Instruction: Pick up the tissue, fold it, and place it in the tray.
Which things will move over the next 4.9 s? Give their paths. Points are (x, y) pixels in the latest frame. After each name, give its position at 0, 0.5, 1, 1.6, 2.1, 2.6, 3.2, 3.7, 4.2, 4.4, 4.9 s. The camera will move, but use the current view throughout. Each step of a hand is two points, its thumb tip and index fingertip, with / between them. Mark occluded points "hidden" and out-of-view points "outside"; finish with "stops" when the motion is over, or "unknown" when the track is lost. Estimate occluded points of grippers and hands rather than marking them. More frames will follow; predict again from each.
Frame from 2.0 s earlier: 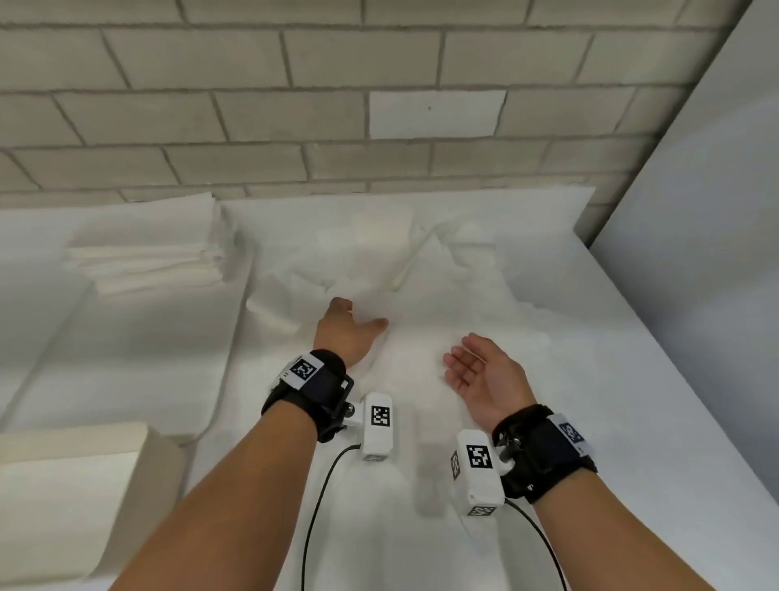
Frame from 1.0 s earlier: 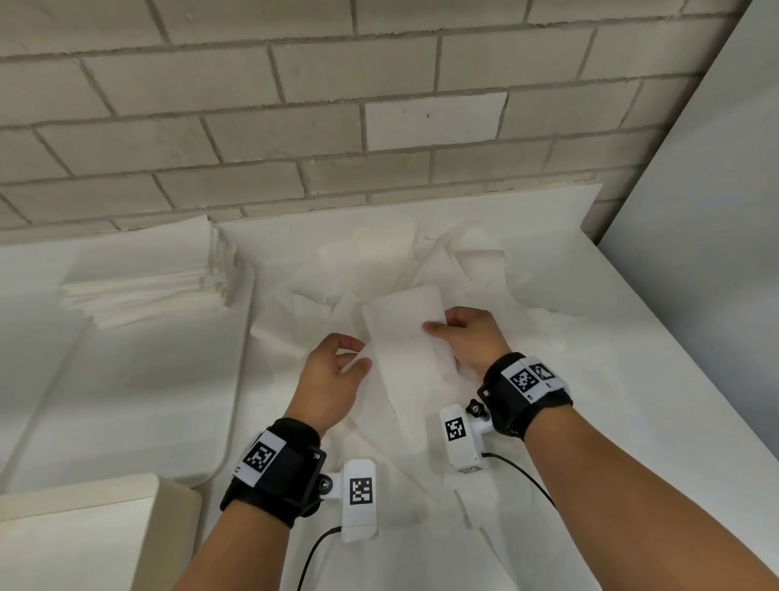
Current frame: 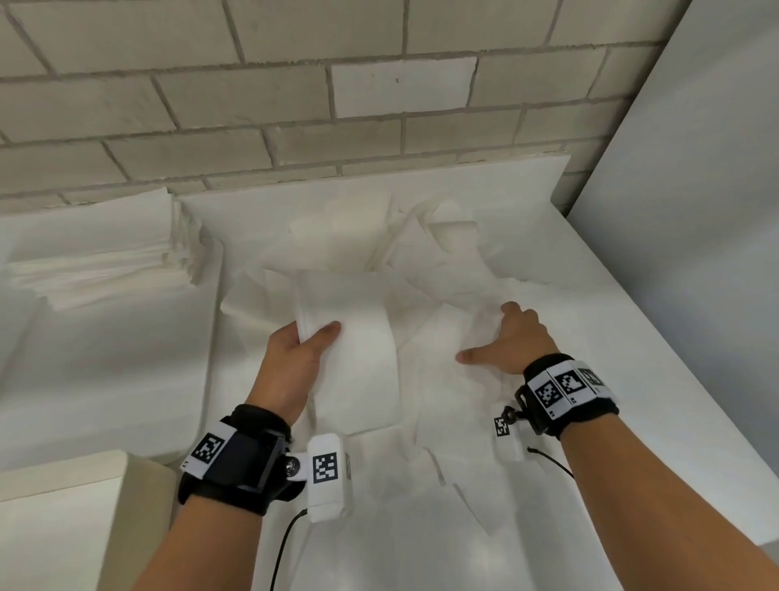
white tissue: (351, 353) (357, 355) (354, 355) (378, 349) (370, 300) (360, 270) (384, 306) (389, 311) (387, 303) (386, 304) (391, 323)
left hand: (335, 325)/(342, 319) (342, 331)/(347, 325) (336, 329)/(347, 325) (354, 324)/(372, 337) (369, 290)/(357, 274) (342, 260)/(322, 239) (341, 316)/(330, 294) (354, 314)/(340, 298) (363, 323)/(323, 284) (348, 321)/(323, 285) (332, 335)/(354, 318)
right hand: (455, 358)/(503, 315) (479, 321)/(489, 302) (492, 281)/(487, 284) (404, 266)/(404, 276) (391, 334)/(376, 310) (409, 308)/(407, 299) (431, 300)/(432, 286) (440, 315)/(435, 298) (434, 317)/(426, 295) (431, 311)/(422, 296) (441, 317)/(446, 313)

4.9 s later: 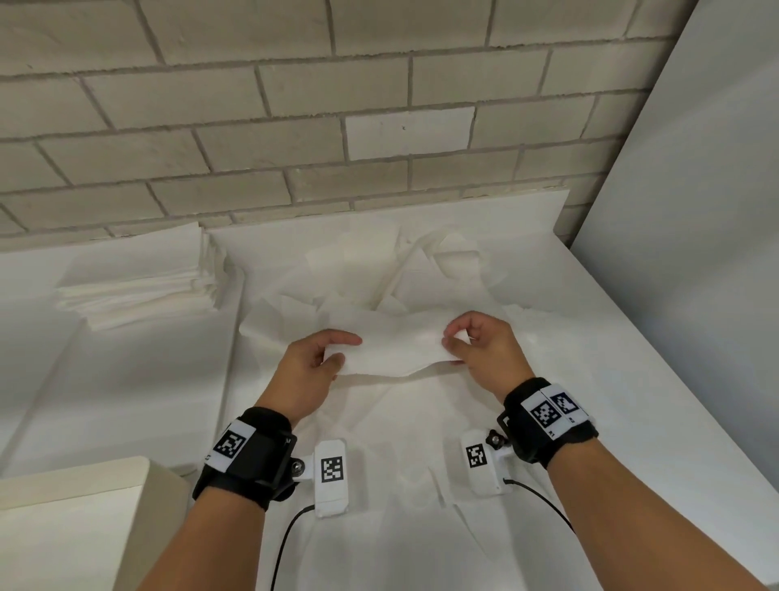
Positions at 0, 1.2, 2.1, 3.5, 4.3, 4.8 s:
white tissue: (396, 345) outside (52, 556) stops
white tissue: hidden hidden hidden (391, 363) (414, 382) (359, 408)
left hand: (340, 355)/(361, 339) outside (56, 411)/(66, 391) (386, 404)/(379, 405) (386, 380)/(384, 395) (337, 384)/(330, 399)
right hand: (443, 340)/(447, 336) (86, 513)/(88, 494) (131, 443)/(145, 457) (440, 340)/(428, 330) (442, 347)/(449, 341) (453, 371)/(470, 354)

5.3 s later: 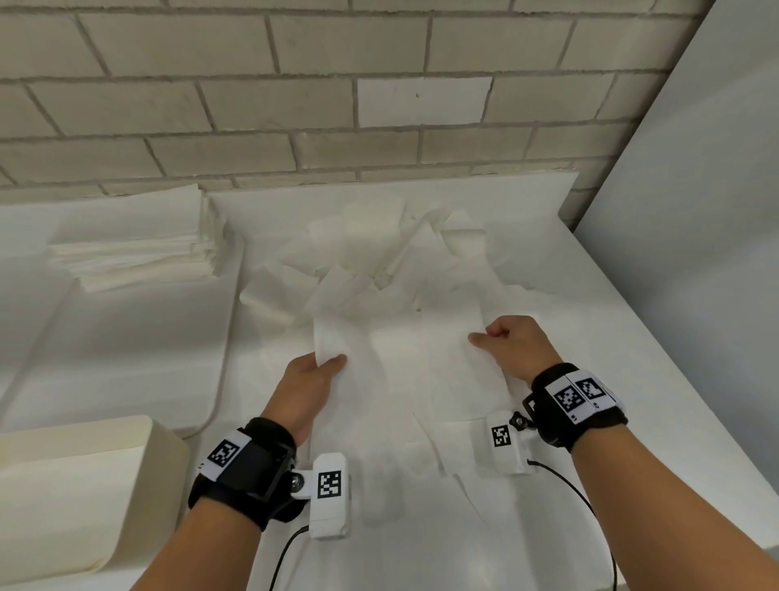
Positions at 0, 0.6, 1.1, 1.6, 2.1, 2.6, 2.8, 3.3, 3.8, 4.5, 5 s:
white tissue: (355, 384) (363, 376) (325, 380) (326, 377) (340, 354) (345, 374) (348, 360) (365, 282) (358, 275) (394, 314) (389, 305)
left hand: (341, 358)/(354, 361) (325, 324)/(358, 345) (317, 369)/(320, 360) (310, 359)/(315, 349) (319, 350)/(330, 337) (324, 334)/(337, 341) (338, 357)/(341, 344) (367, 295)/(331, 253) (322, 261)/(305, 241) (353, 329)/(330, 293) (341, 323)/(330, 302)
right hand: (470, 335)/(489, 344) (382, 362)/(389, 362) (412, 350)/(440, 307) (440, 345)/(447, 330) (437, 261)/(433, 264) (363, 372)/(380, 384) (369, 359)/(375, 345) (368, 333)/(355, 321) (408, 295)/(410, 283) (440, 324)/(441, 290) (438, 306)/(436, 282)

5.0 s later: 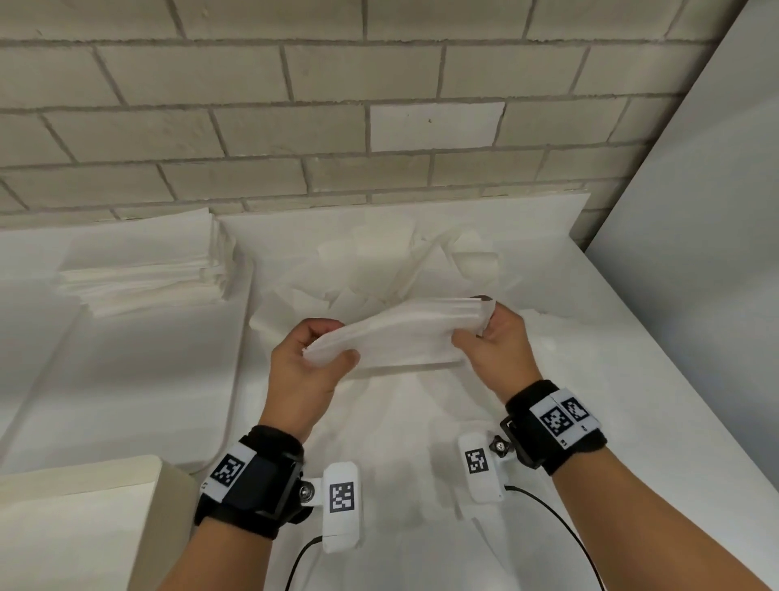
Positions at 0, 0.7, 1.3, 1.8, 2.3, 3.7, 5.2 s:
white tissue: (404, 335) (398, 344) (401, 339) (393, 345) (392, 355) (401, 311) (406, 336)
left hand: (355, 354)/(344, 333) (358, 364)/(342, 333) (353, 356)/(338, 322) (352, 358)/(338, 326) (368, 382)/(354, 352) (418, 327)/(385, 285) (349, 336)/(358, 302)
right hand: (454, 335)/(452, 312) (433, 354)/(430, 325) (445, 351)/(447, 320) (439, 341)/(439, 324) (435, 367)/(427, 349) (413, 351)/(406, 317) (463, 323)/(483, 299)

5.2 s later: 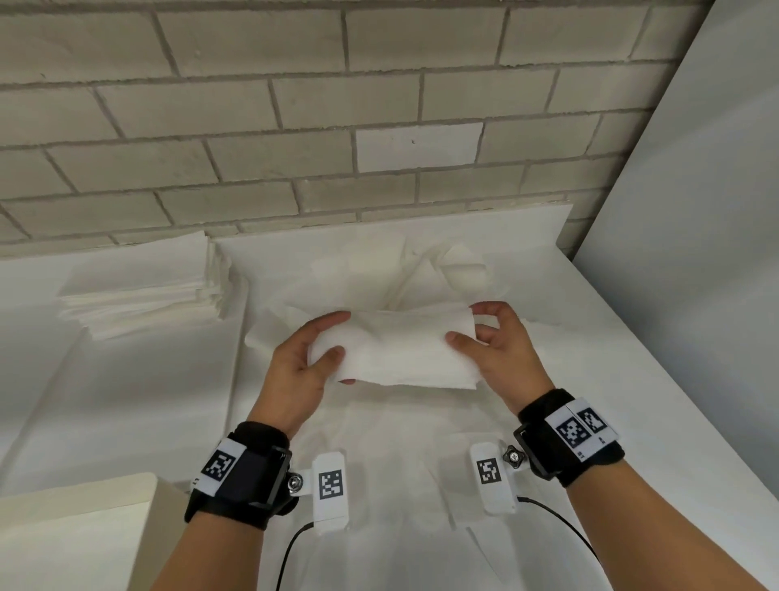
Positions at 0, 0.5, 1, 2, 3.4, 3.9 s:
white tissue: (396, 347) (397, 343) (399, 349) (118, 481) (49, 579) (49, 579)
white tissue: hidden hidden hidden hidden (377, 451) (339, 420)
left hand: (340, 349)/(347, 317) (344, 354)/(350, 342) (346, 366)/(346, 349) outside (394, 466)/(349, 410) (336, 410)/(339, 400)
right hand: (450, 333)/(469, 309) (457, 344)/(450, 330) (466, 346)/(467, 336) (137, 495)/(137, 479) (465, 417)/(467, 405) (426, 394)/(429, 356)

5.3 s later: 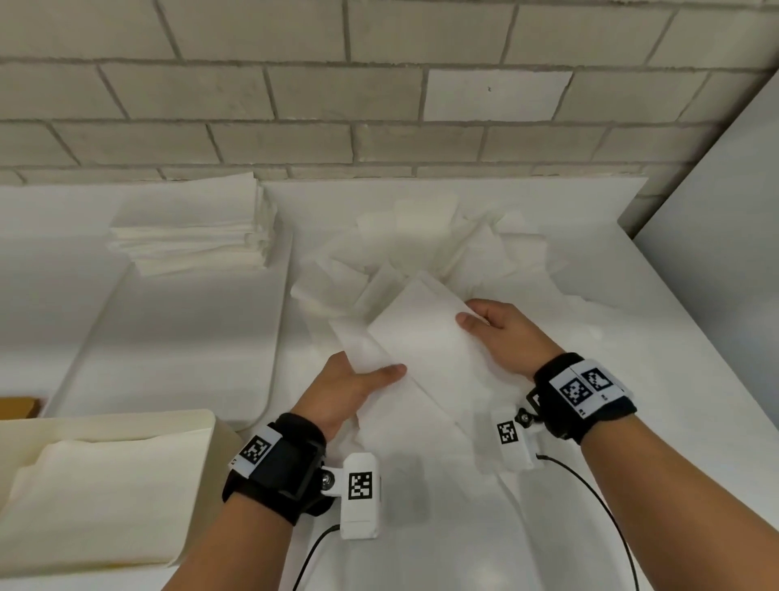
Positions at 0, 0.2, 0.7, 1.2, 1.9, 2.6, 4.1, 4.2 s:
white tissue: (396, 378) (405, 385) (401, 386) (444, 391) (355, 346) (428, 373) (413, 301) (418, 290)
left hand: (400, 369)/(399, 364) (414, 394)/(398, 380) (394, 377)/(392, 380) (425, 358)/(396, 365) (332, 308)/(340, 306) (399, 328)/(414, 332) (399, 288)/(394, 256) (395, 277)/(383, 247)
right hand: (457, 315)/(449, 323) (445, 352)/(461, 329) (469, 341)/(481, 349) (484, 354)/(481, 362) (468, 336)/(482, 333) (501, 287)/(490, 267) (450, 335)/(452, 324) (458, 336)/(465, 314)

